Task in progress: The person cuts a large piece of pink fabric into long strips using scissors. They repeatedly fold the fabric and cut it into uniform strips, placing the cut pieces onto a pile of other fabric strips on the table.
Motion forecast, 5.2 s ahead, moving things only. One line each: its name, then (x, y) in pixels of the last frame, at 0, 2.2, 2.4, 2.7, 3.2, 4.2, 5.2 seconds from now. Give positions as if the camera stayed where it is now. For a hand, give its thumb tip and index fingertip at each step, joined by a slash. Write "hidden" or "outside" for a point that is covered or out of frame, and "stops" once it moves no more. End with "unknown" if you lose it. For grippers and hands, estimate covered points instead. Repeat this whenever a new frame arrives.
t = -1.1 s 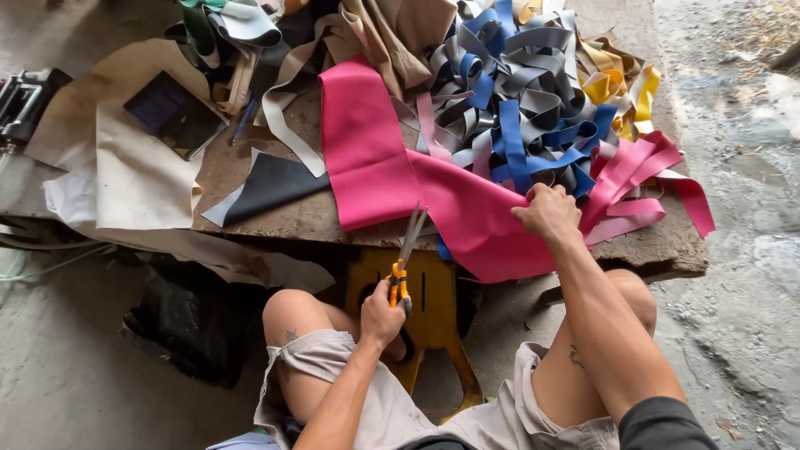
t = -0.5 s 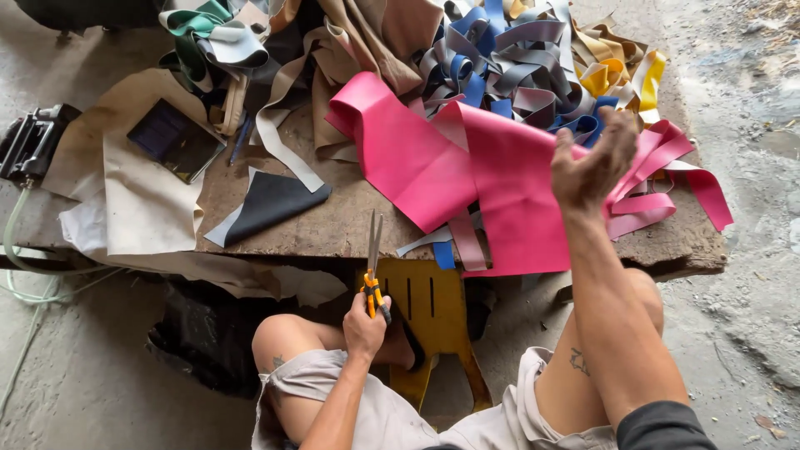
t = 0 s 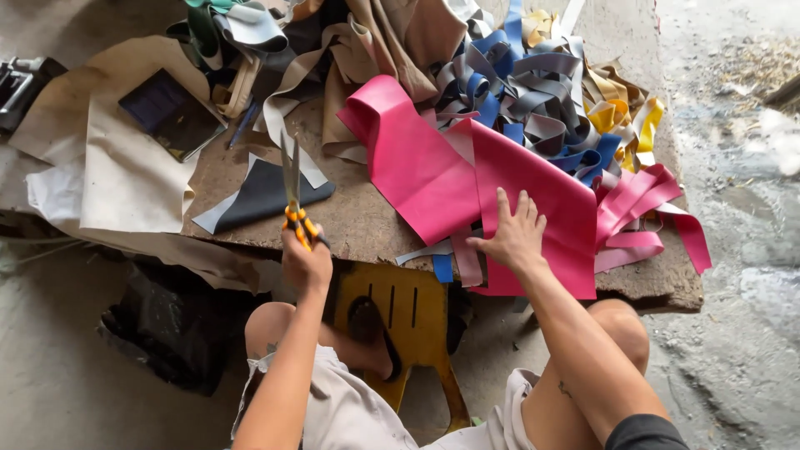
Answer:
orange-handled scissors: (295, 206) (343, 184) (343, 187) (347, 187) (365, 297) (382, 289) (410, 175)
large pink fabric sheet: (475, 181) hidden (589, 32) (463, 180) (495, 214) (494, 200) (507, 201)
left hand: (316, 226)/(302, 230) (334, 213)/(319, 204) (335, 216)/(321, 206) (338, 218)/(324, 211) (387, 317)/(379, 317) (399, 313)/(390, 307) (382, 199)/(379, 197)

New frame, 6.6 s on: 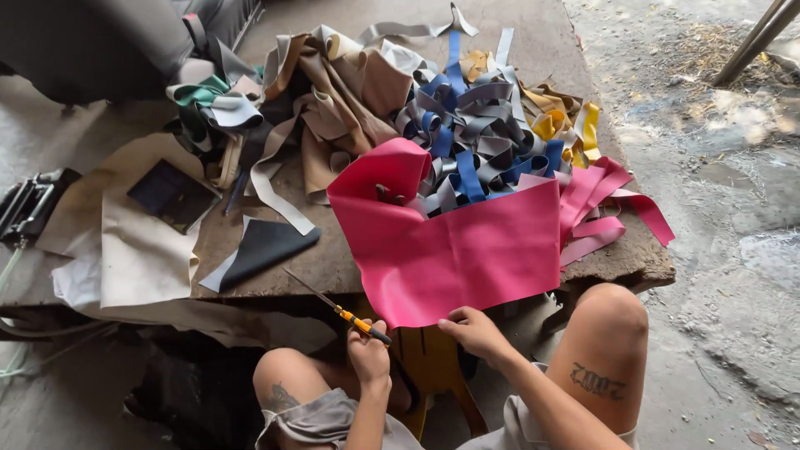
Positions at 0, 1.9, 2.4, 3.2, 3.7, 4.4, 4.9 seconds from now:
orange-handled scissors: (340, 311) (458, 363) (454, 365) stops
large pink fabric sheet: (444, 250) (436, 250) (436, 257) (428, 256) (432, 268) stops
left hand: (381, 324)/(371, 325) (483, 402)/(485, 402) (471, 401)/(477, 400) (480, 389)/(485, 398) (480, 399)/(482, 408) stops
right hand: (439, 322)/(447, 319) (445, 306)/(443, 310) (448, 314)/(443, 319) (451, 320)/(443, 320) (446, 327)/(438, 332) (447, 331)/(443, 337) (448, 332)/(444, 336)

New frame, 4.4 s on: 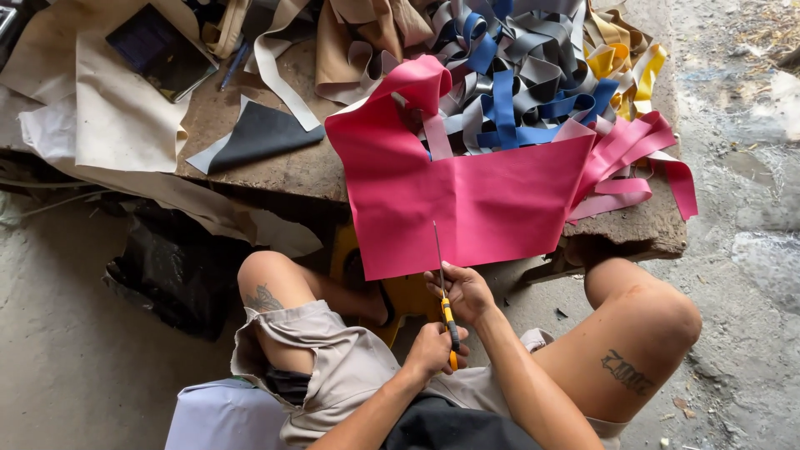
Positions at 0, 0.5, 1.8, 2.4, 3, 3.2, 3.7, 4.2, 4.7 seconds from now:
orange-handled scissors: (445, 300) (446, 301) (438, 266) (432, 233) (425, 220) (420, 210) (399, 235) (289, 251) (280, 252)
large pink fabric sheet: (444, 198) (444, 199) (446, 202) (440, 194) (439, 193) (399, 179) (374, 167) stops
wide pink fabric offcut: hidden hidden hidden hidden hidden (497, 209) (513, 205) (491, 155) outside
left hand: (464, 332)/(464, 341) (464, 336)/(465, 341) (459, 302)/(457, 308) (452, 265)/(450, 274) (435, 252)/(443, 254) (431, 245)/(438, 246) (411, 280)/(412, 276) (313, 283)/(309, 288) (302, 275)/(300, 280)
right hand: (444, 265)/(439, 270) (445, 266)/(440, 269) (444, 272)/(445, 283) (450, 275)/(450, 276) (451, 285)/(430, 277) (451, 286)/(435, 281) (460, 275)/(454, 270) (493, 154)/(497, 159) outside

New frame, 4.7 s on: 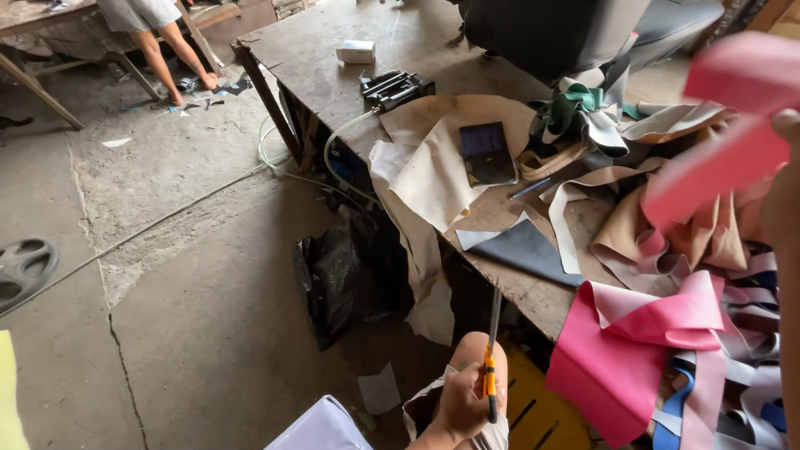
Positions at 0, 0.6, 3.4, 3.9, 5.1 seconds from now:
orange-handled scissors: (490, 354) (487, 339) (505, 350) (510, 360) (511, 367)
large pink fabric sheet: (625, 344) (622, 340) (682, 272) (682, 272) (686, 266)
wide pink fabric offcut: (725, 131) (520, 185) stops
left hand: (497, 389)/(490, 391) (499, 376)/(490, 380) (513, 387)/(500, 389) (517, 396)/(498, 400) (514, 398)/(495, 402)
right hand: (776, 117)/(772, 112) (623, 310)/(702, 308) (697, 378)/(712, 388) (644, 371)/(693, 380) (597, 313)/(629, 330)

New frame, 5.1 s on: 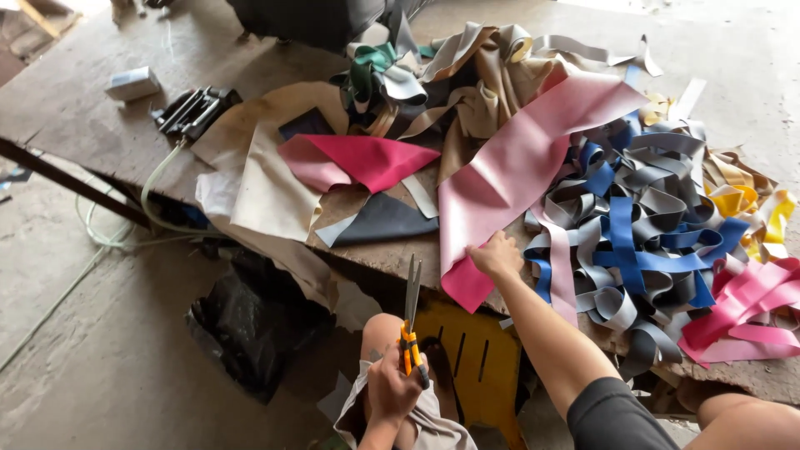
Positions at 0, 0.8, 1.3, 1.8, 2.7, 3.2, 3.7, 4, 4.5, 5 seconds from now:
orange-handled scissors: (410, 330) (402, 326) (407, 318) (396, 319) (506, 409) (538, 390) (538, 391) (537, 389) (539, 384) (557, 368)
large pink fabric sheet: (512, 169) (513, 177) (560, 159) (650, 37) (607, 308) (609, 316) (610, 326) (607, 331) (604, 337) (602, 337)
left hand: (422, 356)/(410, 368) (419, 349)/(406, 358) (423, 343)/(407, 355) (414, 345)/(408, 351) outside (526, 443)/(525, 432) (529, 447)/(529, 434) outside/(527, 434) (536, 437)/(532, 422) (557, 419)/(551, 405)
right hand: (463, 243)/(494, 242) (528, 194)/(532, 201) (618, 54)/(631, 54) outside (657, 296)/(648, 247) (652, 303)/(622, 266) (650, 315)/(617, 274) (650, 322)/(612, 280) (651, 330)/(609, 286) (643, 334)/(610, 288)

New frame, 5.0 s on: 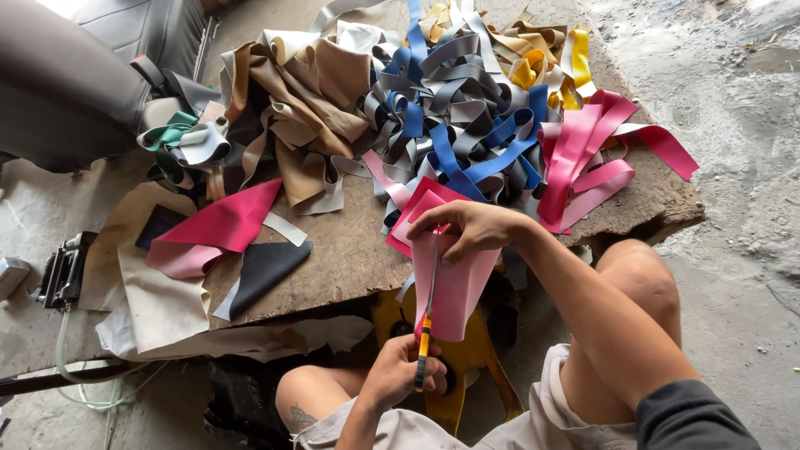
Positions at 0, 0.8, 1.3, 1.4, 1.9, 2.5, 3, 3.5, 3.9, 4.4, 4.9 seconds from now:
orange-handled scissors: (428, 320) (386, 260) (161, 178) (173, 214) (405, 273) (410, 132) (457, 257) (502, 316) (507, 311) (502, 307) (513, 313)
large pink fabric sheet: (448, 273) (455, 264) (456, 231) (452, 226) (440, 226) (442, 166) (474, 182) (471, 194) (473, 172) (437, 91) (486, 154)
long pink fabric offcut: hidden hidden (296, 195) (296, 207) (308, 226) stops
left hand: (439, 365)/(438, 353) (421, 282)/(399, 259) (235, 190)/(207, 187) (243, 210)/(210, 213) (438, 287)/(439, 294) (440, 152)/(421, 138) (495, 289)/(477, 271) (514, 362)/(513, 343) (525, 358)/(518, 335) (522, 357)/(519, 334) (524, 361)/(525, 347)
right hand: (449, 262)/(409, 238) (441, 264)/(412, 235) (467, 193)/(457, 168) (468, 184)/(462, 161) (447, 306)/(433, 311) (505, 118)/(467, 142) (503, 170)/(511, 130) (512, 157)/(526, 153) (496, 104)/(507, 104) (481, 122)/(495, 83) (510, 229)/(506, 194)

